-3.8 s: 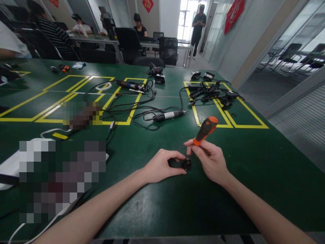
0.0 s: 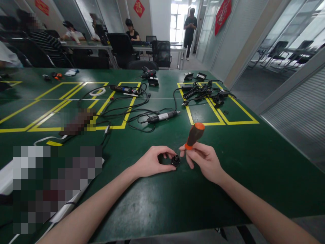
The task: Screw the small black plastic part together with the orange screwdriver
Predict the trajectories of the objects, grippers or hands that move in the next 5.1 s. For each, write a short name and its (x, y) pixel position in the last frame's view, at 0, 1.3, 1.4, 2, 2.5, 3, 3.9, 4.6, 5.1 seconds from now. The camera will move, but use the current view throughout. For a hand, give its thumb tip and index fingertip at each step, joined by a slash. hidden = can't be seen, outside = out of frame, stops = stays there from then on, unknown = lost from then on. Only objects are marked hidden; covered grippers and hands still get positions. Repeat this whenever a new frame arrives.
orange and black screwdriver: (190, 142) (194, 146) (194, 147) (192, 142) (191, 147) (193, 145) (194, 151) (195, 148) (194, 156)
left hand: (176, 169)/(178, 157) (176, 169)/(178, 158) (176, 169)/(178, 158) (176, 167)/(177, 158) (174, 166)/(176, 158) (176, 171)/(178, 159) (178, 169)/(170, 162) (178, 167)/(172, 162) (177, 167)/(173, 162)
right hand: (187, 151)/(183, 153) (186, 155)/(185, 152) (185, 155)/(186, 155) (186, 152)/(186, 156) (187, 154)/(186, 157) (187, 153)/(185, 156) (183, 159)/(184, 158) (182, 158)/(184, 156) (182, 161)/(184, 160)

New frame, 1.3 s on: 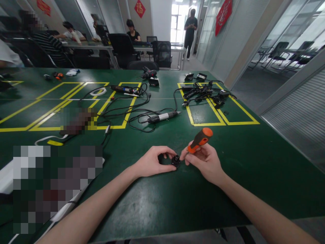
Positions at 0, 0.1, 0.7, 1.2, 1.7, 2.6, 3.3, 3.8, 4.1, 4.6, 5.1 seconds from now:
orange and black screwdriver: (194, 146) (194, 148) (192, 142) (191, 147) (193, 146) (194, 151) (195, 148) (194, 156) (190, 146) (192, 146) (189, 143)
left hand: (176, 169)/(178, 158) (176, 169)/(178, 158) (176, 167)/(177, 158) (174, 166)/(176, 158) (176, 171)/(178, 159) (177, 169)/(170, 162) (178, 168)/(172, 162) (177, 168)/(173, 162) (176, 168)/(175, 160) stops
right hand: (186, 156)/(185, 152) (185, 156)/(186, 155) (186, 152)/(186, 156) (187, 154)/(186, 157) (187, 153)/(185, 156) (183, 159)/(184, 158) (182, 158)/(184, 156) (182, 161)/(184, 161) (185, 156)/(181, 153) (185, 155)/(182, 153) (186, 152)/(183, 150)

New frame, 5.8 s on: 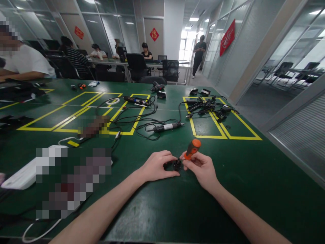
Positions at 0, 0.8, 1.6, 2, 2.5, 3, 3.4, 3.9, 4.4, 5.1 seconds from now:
orange and black screwdriver: (189, 153) (192, 152) (189, 153) (189, 149) (189, 147) (187, 148) (190, 148) (188, 150) (188, 150) (191, 147)
left hand: (180, 176)/(177, 164) (180, 172)/(180, 163) (179, 173)/(181, 153) (177, 159)/(178, 135) (191, 148)/(203, 132) (197, 153)/(197, 139) (187, 143)/(200, 136) (195, 148)/(194, 138) (198, 155)/(193, 142) (175, 149)/(180, 149)
right hand: (182, 161)/(184, 162) (184, 161)/(184, 158) (182, 161)/(183, 160) (185, 158)/(182, 158) (184, 160)/(181, 161) (181, 161)/(183, 160) (184, 158)/(182, 159) (183, 161)/(183, 159) (182, 161)/(182, 162) (187, 156)/(183, 156)

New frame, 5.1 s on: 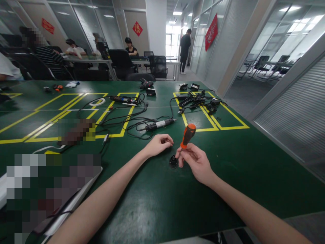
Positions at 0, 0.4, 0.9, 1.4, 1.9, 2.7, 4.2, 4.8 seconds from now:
orange and black screwdriver: (185, 142) (185, 142) (186, 145) (184, 144) (186, 146) (183, 148) (183, 146) (183, 142)
left hand: (170, 146)/(174, 145) (174, 149)/(177, 150) (170, 166)/(175, 161) (172, 168)/(175, 162) (172, 168)/(175, 161) (171, 168)/(175, 161) (172, 169)/(174, 161) (174, 173)/(175, 162)

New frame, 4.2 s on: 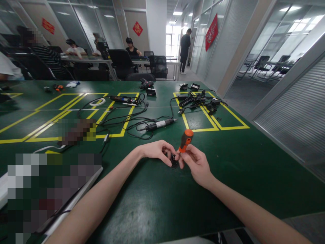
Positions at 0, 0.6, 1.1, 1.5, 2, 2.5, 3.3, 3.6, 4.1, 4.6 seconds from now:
orange and black screwdriver: (183, 146) (183, 142) (182, 141) (183, 141) (186, 138) (183, 138) (187, 140) (183, 139) (181, 138) (185, 141)
right hand: (181, 153)/(178, 154) (181, 150)/(179, 152) (181, 149)/(177, 153) (180, 148)/(181, 148) (180, 147)/(183, 146) (182, 145)/(179, 146) (181, 147)/(183, 147) (182, 146)/(179, 149) (181, 146)/(178, 149) (183, 147)/(182, 152)

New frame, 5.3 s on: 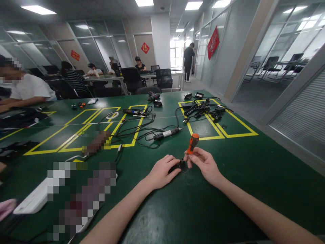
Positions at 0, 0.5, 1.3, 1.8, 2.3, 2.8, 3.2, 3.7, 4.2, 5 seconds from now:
right hand: (189, 155)/(187, 155) (189, 155)/(187, 157) (187, 158)/(190, 162) (187, 159)/(189, 160) (187, 158)/(189, 159) (188, 158)/(188, 157) (187, 160)/(186, 163) (187, 158)/(186, 162) (188, 156)/(188, 159) (187, 157)/(186, 156)

